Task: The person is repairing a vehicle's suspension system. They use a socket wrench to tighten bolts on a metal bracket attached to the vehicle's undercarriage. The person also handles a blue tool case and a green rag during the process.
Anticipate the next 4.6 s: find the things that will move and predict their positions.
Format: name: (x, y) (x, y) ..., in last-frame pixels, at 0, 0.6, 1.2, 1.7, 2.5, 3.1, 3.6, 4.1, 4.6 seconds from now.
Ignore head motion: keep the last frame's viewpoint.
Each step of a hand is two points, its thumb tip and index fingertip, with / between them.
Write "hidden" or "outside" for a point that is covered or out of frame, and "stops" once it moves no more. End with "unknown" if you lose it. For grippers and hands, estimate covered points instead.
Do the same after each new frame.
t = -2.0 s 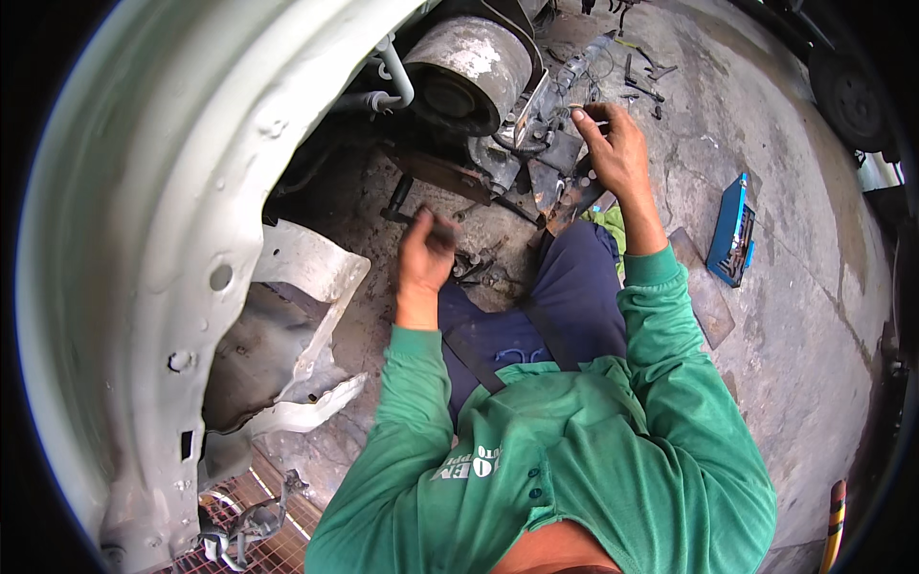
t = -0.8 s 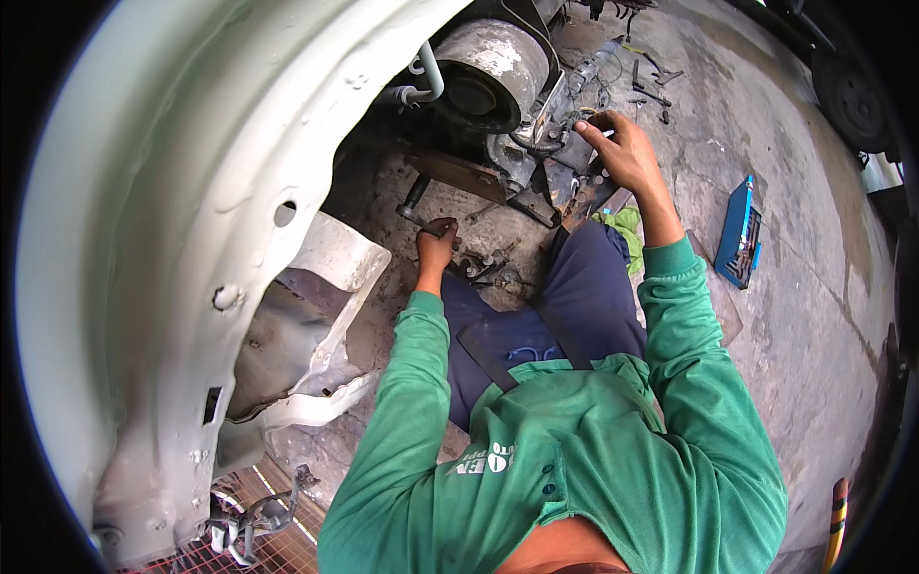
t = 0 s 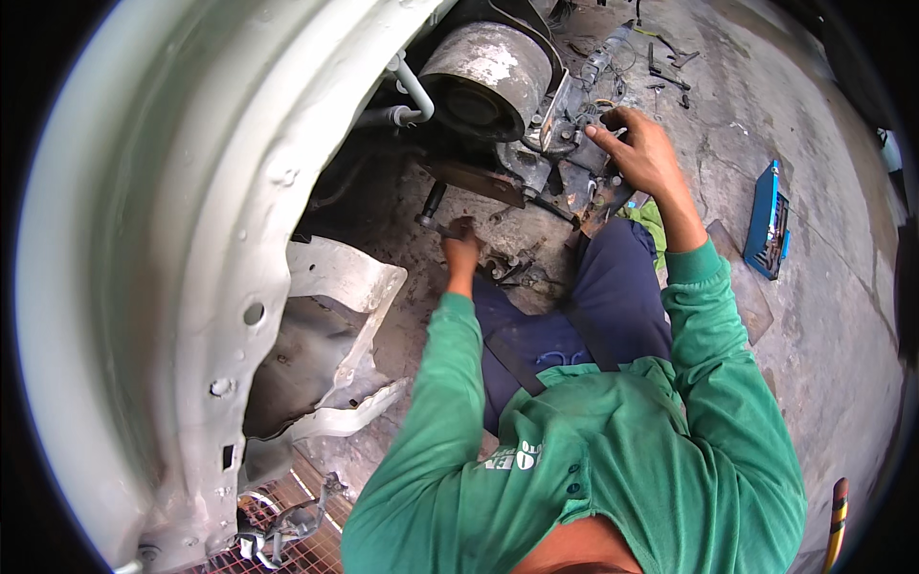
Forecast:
ratchet wrench with black socket: (447, 231) (463, 233) (457, 237) (466, 241) (464, 239) (467, 231) (442, 243) (466, 228) (461, 243)
left hand: (471, 222)/(471, 217) (465, 213)/(487, 218) (495, 227)/(500, 227) (505, 234)/(510, 232) (490, 222)/(503, 224) (501, 216)/(511, 220) (480, 231)/(486, 230) (476, 201)/(489, 206) (500, 231)/(506, 231)
right hand: (589, 129)/(607, 120) (594, 136)/(612, 125) (588, 134)/(608, 119) (605, 147)/(626, 132) (594, 147)/(616, 133) (590, 145)/(610, 133) (586, 151)/(610, 140) (588, 147)/(609, 136) (598, 156)/(615, 138)

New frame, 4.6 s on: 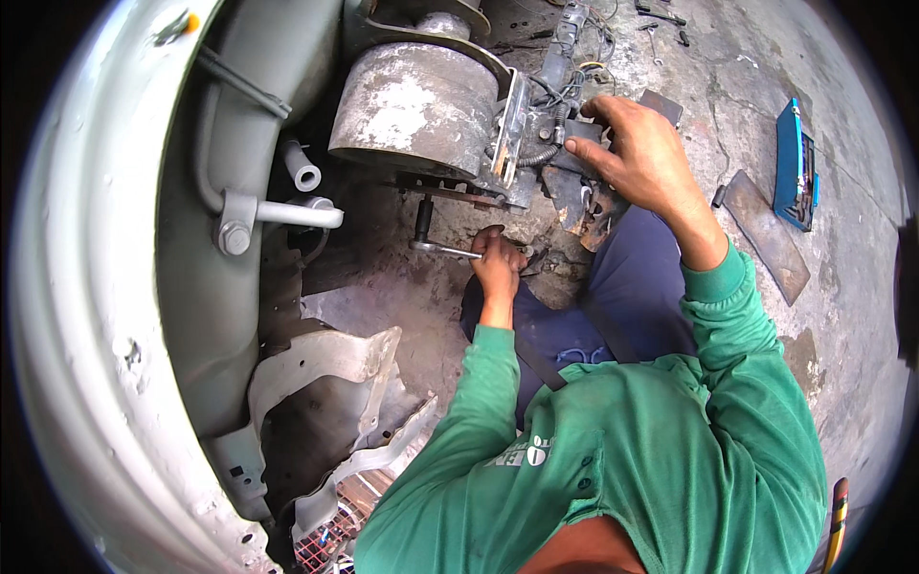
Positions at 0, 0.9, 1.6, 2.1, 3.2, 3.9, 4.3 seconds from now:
left hand: (494, 230)/(500, 229) (415, 205)/(423, 207) (431, 209)/(418, 192) (431, 204)/(435, 210) (437, 206)/(433, 210) (398, 245)/(410, 239) (433, 240)/(441, 243)
right hand: (574, 146)/(593, 115) (484, 285)/(472, 250) (467, 256)/(475, 240) (478, 269)/(481, 259) (482, 265)/(483, 260) (464, 254)/(477, 248) (467, 256)/(481, 252)

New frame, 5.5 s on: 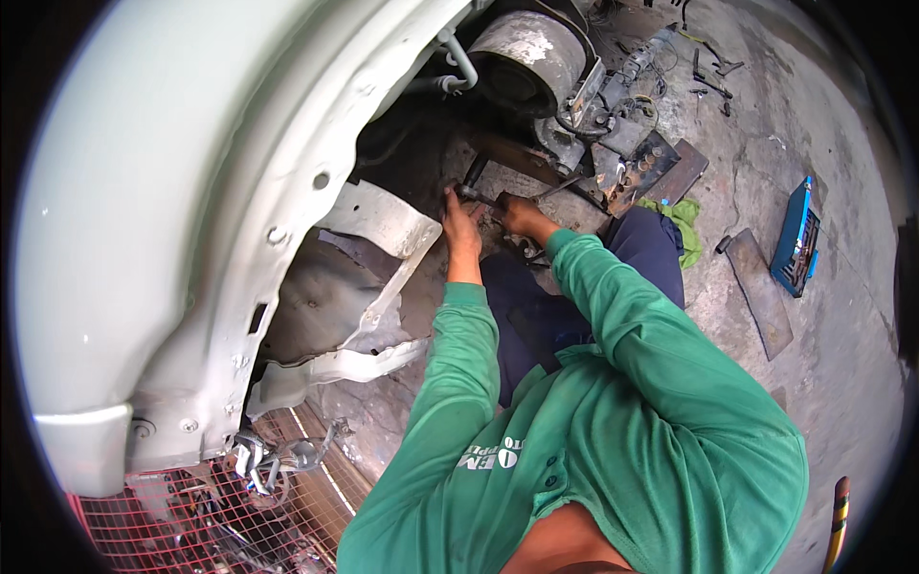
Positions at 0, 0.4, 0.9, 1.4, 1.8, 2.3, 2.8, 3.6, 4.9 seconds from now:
ratchet wrench with black socket: (485, 201) (475, 211) (465, 216) (463, 221) (463, 216) (480, 210) (506, 194) (495, 212) (573, 265)
left hand: (445, 189)/(456, 187) (462, 209)/(447, 189) (449, 218)/(433, 193) (452, 217)/(436, 190) (454, 182)/(445, 175) (470, 169)/(466, 178) (495, 163)/(479, 165) (480, 171)/(469, 162) (406, 102)/(405, 98)
right hand: (491, 214)/(501, 206) (479, 220)/(491, 225) (468, 222)/(480, 231) (471, 224)/(477, 233) (482, 223)/(486, 234) (486, 224)/(504, 228) (501, 211)/(510, 206) (510, 235)/(512, 221) (588, 267)/(598, 253)

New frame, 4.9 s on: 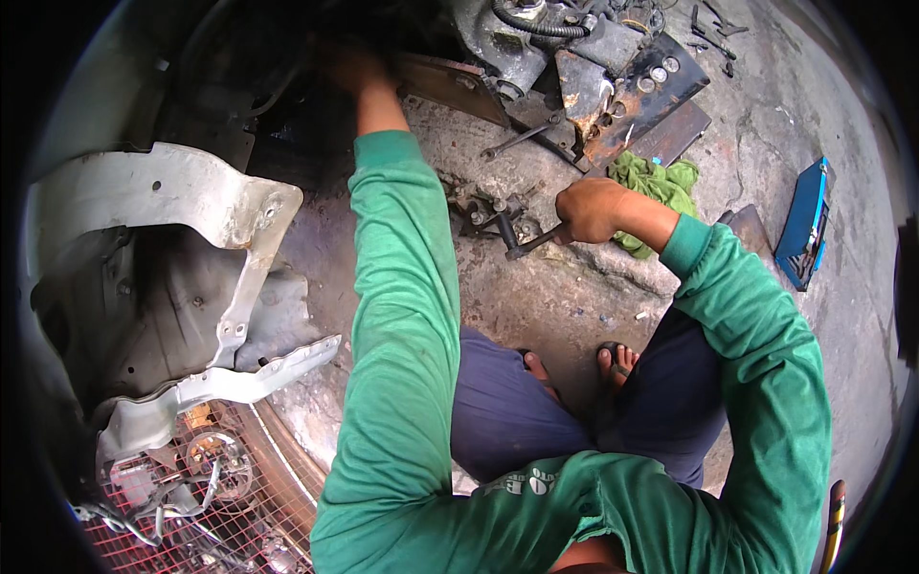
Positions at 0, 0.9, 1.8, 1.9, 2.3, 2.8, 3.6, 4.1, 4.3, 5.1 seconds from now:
ratchet wrench with black socket: (540, 240) (685, 151) (664, 155) stops
black metal bracket with bolts: (484, 218) (484, 218) (486, 219) (488, 215) (498, 209) (466, 158) (465, 144) (457, 143) (452, 144) (454, 157)
left hand: (324, 34)/(328, 33) (366, 65)/(362, 51) (484, 218)/(470, 215) (492, 215)/(478, 210) (474, 194)/(482, 205) (447, 163)/(454, 159) (447, 133)/(453, 128) (442, 136)/(450, 132) (437, 137)/(444, 132) (406, 142)/(420, 141)
right hand: (561, 243)/(576, 225) (685, 159)/(686, 175) (719, 105)/(715, 83) (719, 96)/(718, 76) (682, 154)/(680, 129) (613, 263)/(607, 231) (484, 148)/(489, 133) (476, 139)/(477, 126) (471, 139)/(475, 127) (448, 138)/(461, 113)

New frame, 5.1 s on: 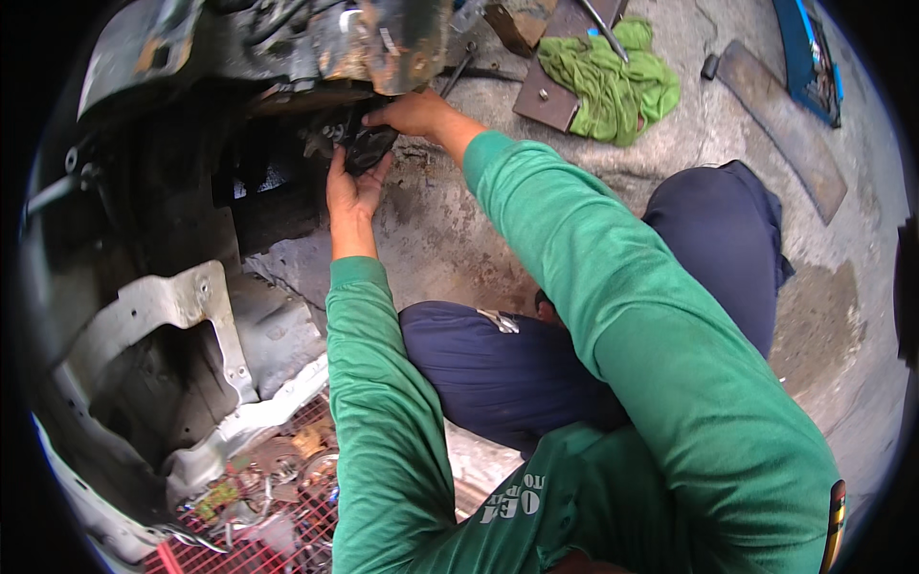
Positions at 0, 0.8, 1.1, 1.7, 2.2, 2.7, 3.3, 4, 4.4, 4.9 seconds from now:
black metal bracket with bolts: (362, 141) (368, 111) (358, 128) (350, 135) (351, 132) (354, 133) (346, 132) (349, 128) (353, 128) (356, 119)
left hand: (334, 145)/(351, 135) (330, 129)/(352, 113) (341, 135)/(353, 125) (329, 146)/(343, 136) (332, 142)/(340, 133) (327, 142)/(343, 132) (324, 145)/(337, 137) (324, 138)/(337, 133) (322, 138)/(336, 131) (326, 128)/(341, 125)
right hand: (356, 124)/(364, 94) (357, 101)/(356, 76) (366, 110)/(366, 90) (361, 127)/(363, 114) (372, 124)/(372, 103) (365, 121)/(364, 110) (358, 122)/(355, 108) (358, 116)/(357, 102) (356, 116)/(353, 106) (365, 109)/(361, 99)

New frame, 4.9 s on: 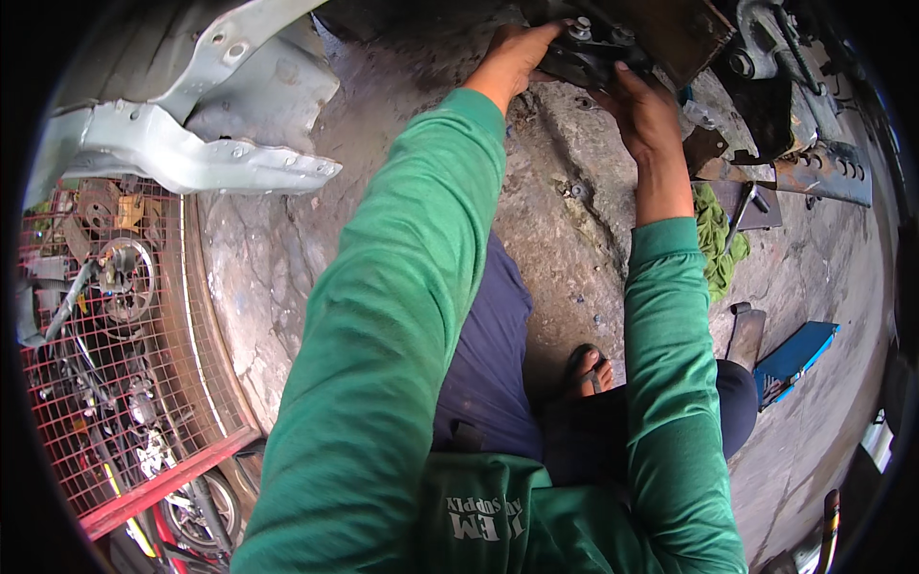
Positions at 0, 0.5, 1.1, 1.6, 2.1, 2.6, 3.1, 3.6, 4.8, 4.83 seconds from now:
black metal bracket with bolts: (589, 50) (593, 50) (568, 49) (566, 49) (582, 59) (573, 77) (572, 90) (544, 107) hidden hidden
left hand: (568, 21)/(563, 31) (570, 25)/(564, 35) (551, 26)/(549, 33) (544, 30)/(548, 37) (552, 41)/(558, 48) (552, 58)/(552, 63) (532, 65)/(555, 72) (498, 60)/(513, 90) (484, 79)/(501, 87) (483, 83)/(502, 90)
right hand: (618, 63)/(612, 50) (616, 69)/(613, 55) (601, 73)/(604, 59) (600, 76)/(609, 64) (607, 79)/(619, 65) (616, 88)/(609, 79) (636, 77)/(613, 84) (608, 98)/(588, 99) (572, 76)/(549, 82) (572, 79)/(549, 85)

